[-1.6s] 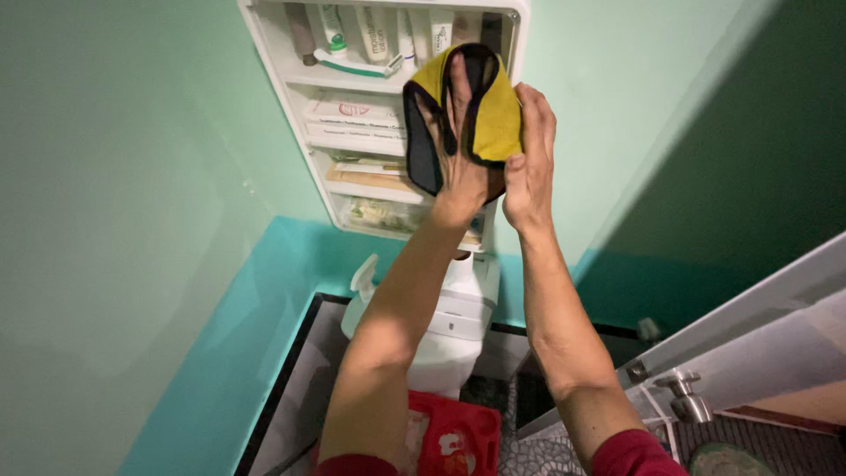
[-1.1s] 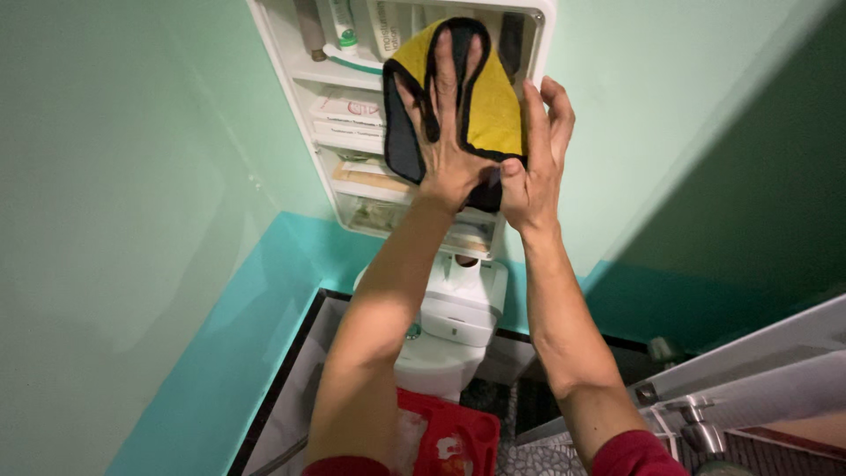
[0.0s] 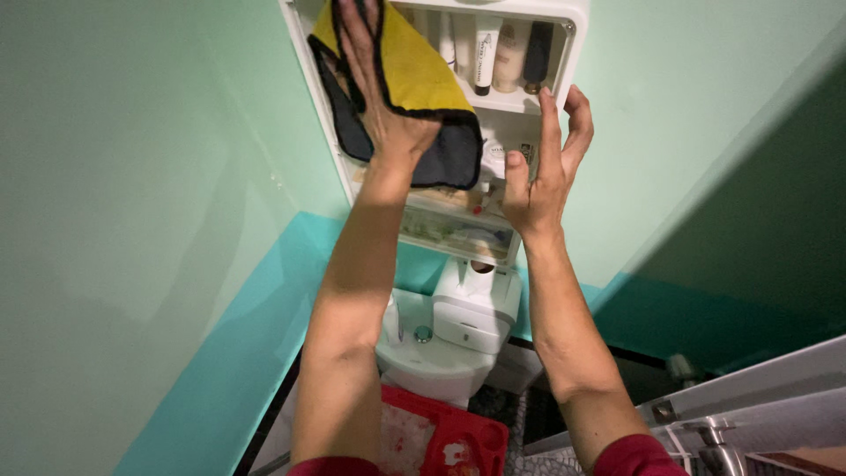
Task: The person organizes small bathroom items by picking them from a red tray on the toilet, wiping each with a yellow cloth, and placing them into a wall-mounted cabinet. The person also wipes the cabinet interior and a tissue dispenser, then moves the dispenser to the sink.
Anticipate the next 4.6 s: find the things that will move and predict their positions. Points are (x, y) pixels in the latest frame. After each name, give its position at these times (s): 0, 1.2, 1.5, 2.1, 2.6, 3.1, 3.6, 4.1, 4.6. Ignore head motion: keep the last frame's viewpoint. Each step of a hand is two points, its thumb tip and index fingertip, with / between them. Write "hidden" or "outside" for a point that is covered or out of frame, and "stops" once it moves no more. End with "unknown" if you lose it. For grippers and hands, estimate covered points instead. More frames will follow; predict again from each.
yellow and dark gray cloth: (397, 95) (438, 99) (479, 100) (503, 131) (483, 158) (457, 164) (416, 155) (388, 162) (440, 203)
left hand: (443, 61)/(372, 5) (494, 69)/(415, 15) (547, 103)/(497, 27) (559, 134)/(561, 80) (540, 171)/(537, 127) (512, 171)/(491, 121) (458, 148)/(428, 100) (419, 144)/(375, 106) (488, 195)/(435, 158)
right hand: (511, 150)/(544, 92) (519, 151)/(552, 96) (535, 160)/(561, 98) (547, 164)/(576, 113) (526, 187)/(551, 143) (509, 198)/(538, 154) (508, 194)/(539, 153) (511, 195)/(536, 153) (519, 197)/(530, 157)

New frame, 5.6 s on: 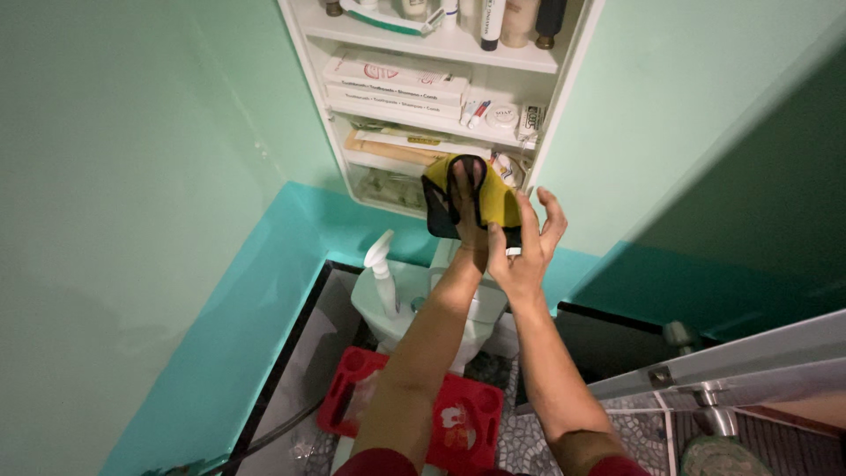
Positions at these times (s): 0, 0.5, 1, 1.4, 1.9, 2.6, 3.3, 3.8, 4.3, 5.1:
yellow and dark gray cloth: (473, 198) (456, 203) (423, 205) (394, 198) (380, 168) (380, 147) (419, 121) (458, 75) (421, 57) (343, 57)
left hand: (507, 193)/(489, 167) (481, 193)/(448, 171) (453, 194)/(400, 177) (425, 180)/(362, 167) (416, 149)/(348, 121) (422, 128)/(353, 91) (481, 115)/(428, 61) (537, 98)/(490, 5) (505, 60)/outside (386, 28)/outside
right hand: (496, 228)/(519, 194) (487, 227)/(503, 196) (453, 239)/(463, 204) (455, 225)/(468, 194) (450, 222)/(465, 190) (448, 221)/(465, 188) (463, 214)/(477, 182) (474, 192)/(506, 157) (472, 164)/(496, 132) (429, 161)/(440, 127)

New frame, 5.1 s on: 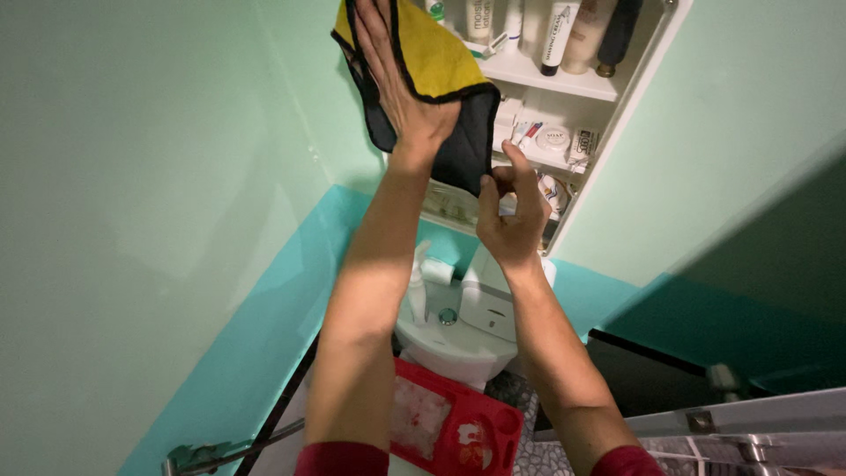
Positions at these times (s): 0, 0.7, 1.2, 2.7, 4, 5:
yellow and dark gray cloth: (423, 77) (423, 143) (434, 177) (539, 229) (495, 359) (431, 318)
left hand: (464, 53)/(380, 3) (445, 117)/(374, 85) (460, 150)/(386, 136) (591, 238)/(546, 190) (442, 353)/(439, 339) (424, 263)/(422, 262)
right hand: (491, 177)/(508, 146) (482, 207)/(495, 179) (495, 226)/(507, 197) (584, 263)/(603, 242) (514, 349)/(511, 341) (430, 314)/(432, 305)

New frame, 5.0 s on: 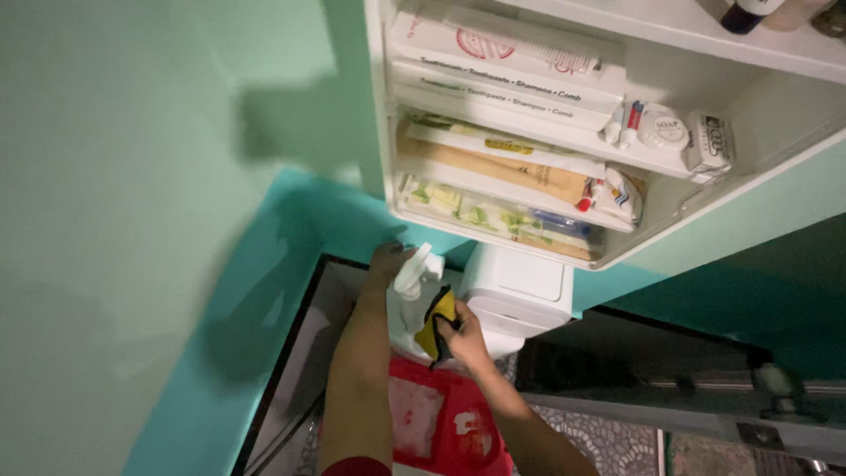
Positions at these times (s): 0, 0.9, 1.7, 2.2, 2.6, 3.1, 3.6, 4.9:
yellow and dark gray cloth: (438, 323) (443, 360) (580, 384) (604, 349) (592, 340) (572, 293) (568, 282) (582, 433)
white toilet paper roll: (428, 267) (310, 262) (622, 354) (649, 354) (623, 325) (592, 269) (558, 265) (571, 318)
left hand: (419, 249)/(414, 244) (311, 268)/(283, 258) (603, 375)/(633, 367) (641, 369)/(658, 337) (624, 350)/(619, 307) (582, 290)/(566, 257) (561, 278)/(536, 245) (599, 432)/(596, 419)
right hand: (436, 318)/(437, 306) (442, 358)/(446, 336) (559, 393)/(600, 371) (591, 339)/(611, 325) (587, 331)/(610, 315) (571, 282)/(585, 271) (553, 278)/(589, 251) (588, 415)/(596, 408)

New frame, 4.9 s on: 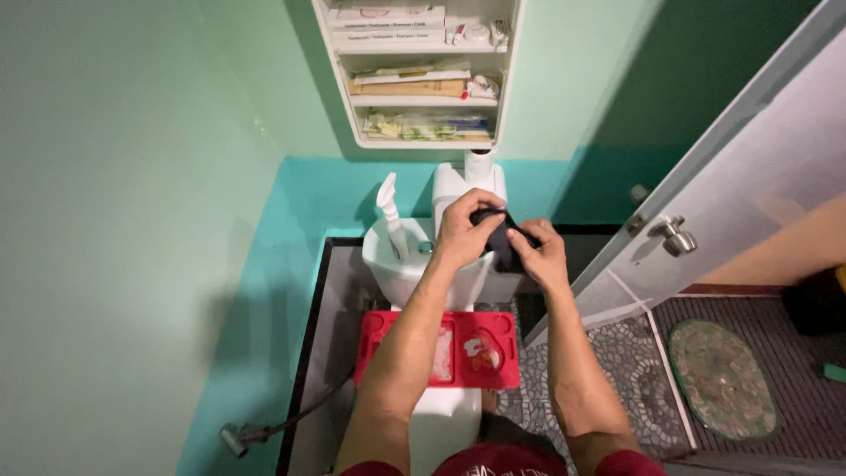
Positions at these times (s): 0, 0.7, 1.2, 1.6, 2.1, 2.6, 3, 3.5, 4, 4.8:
yellow and dark gray cloth: (502, 235) (477, 294) (470, 233) (480, 151) (493, 89) (602, 53) outside (541, 15) outside (518, 95)
left hand: (501, 216)/(497, 208) (441, 265)/(438, 250) (408, 216)/(396, 219) (450, 157)/(445, 143) (532, 108)/(470, 58) (535, 124)/(543, 92) (515, 87)/(513, 48) (498, 84)/(488, 49) (489, 84)/(484, 48) (511, 90)/(484, 47)
right hand: (510, 233)/(516, 230) (519, 251)/(525, 261) (533, 222)/(538, 217) (551, 141)/(543, 128) (513, 132)/(499, 120) (623, 34)/(602, 6) outside (511, 49)/(498, 27) (503, 3)/outside (485, 110)/(498, 79)

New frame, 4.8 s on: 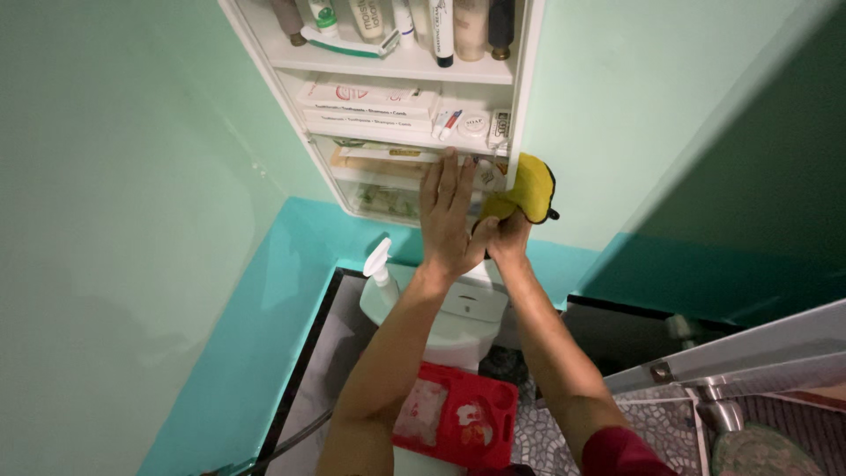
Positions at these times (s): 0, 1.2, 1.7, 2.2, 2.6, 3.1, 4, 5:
yellow and dark gray cloth: (524, 192) (522, 227) (512, 261) (414, 252) (424, 213) (475, 161) (435, 79) (313, 109)
left hand: (494, 215)/(467, 162) (487, 217)/(461, 164) (453, 238)/(454, 221) (402, 235)/(409, 215) (394, 216)/(397, 195) (517, 169)/(484, 132) (497, 105)/(494, 49) (330, 107)/(323, 91)
right hand: (483, 205)/(503, 171) (499, 236)/(500, 228) (499, 253)/(494, 233) (449, 263)/(449, 250) (497, 227)/(505, 194) (506, 207)/(549, 138) (454, 170)/(512, 117) (359, 187)/(359, 150)

